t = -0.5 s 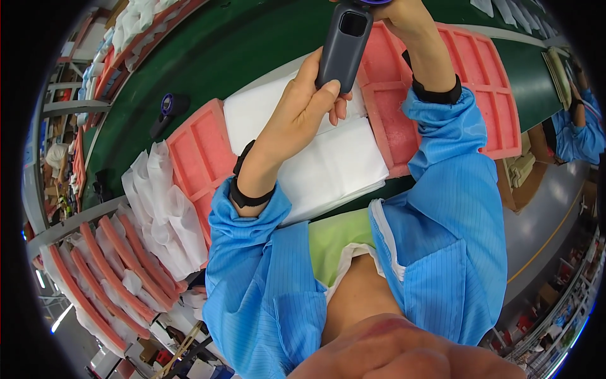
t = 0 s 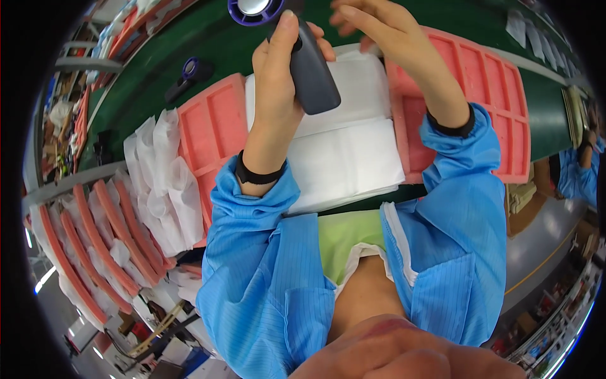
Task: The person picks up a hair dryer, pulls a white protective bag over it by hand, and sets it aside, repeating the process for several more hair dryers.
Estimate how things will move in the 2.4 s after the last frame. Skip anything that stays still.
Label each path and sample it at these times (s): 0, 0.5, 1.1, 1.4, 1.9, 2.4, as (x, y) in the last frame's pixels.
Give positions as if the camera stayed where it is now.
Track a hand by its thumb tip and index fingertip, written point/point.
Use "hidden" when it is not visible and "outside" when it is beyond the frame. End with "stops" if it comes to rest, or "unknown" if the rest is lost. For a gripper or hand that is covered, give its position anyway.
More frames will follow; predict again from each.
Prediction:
dark grey hair dryer with purple ring: (295, 45) (278, 46) (290, 50) (308, 38) (386, 29) (446, 16)
left hand: (299, 19)/(323, 30) (274, 15)/(299, 26) (292, 23)/(309, 29) (305, 15)/(323, 23) (366, 47)/(362, 43) (368, 101)/(355, 95)
right hand: (335, 41)/(324, 6) (319, 81)/(303, 62) (316, 90)/(310, 72) (340, 53)/(331, 36) (403, 33)/outside (465, 27)/outside

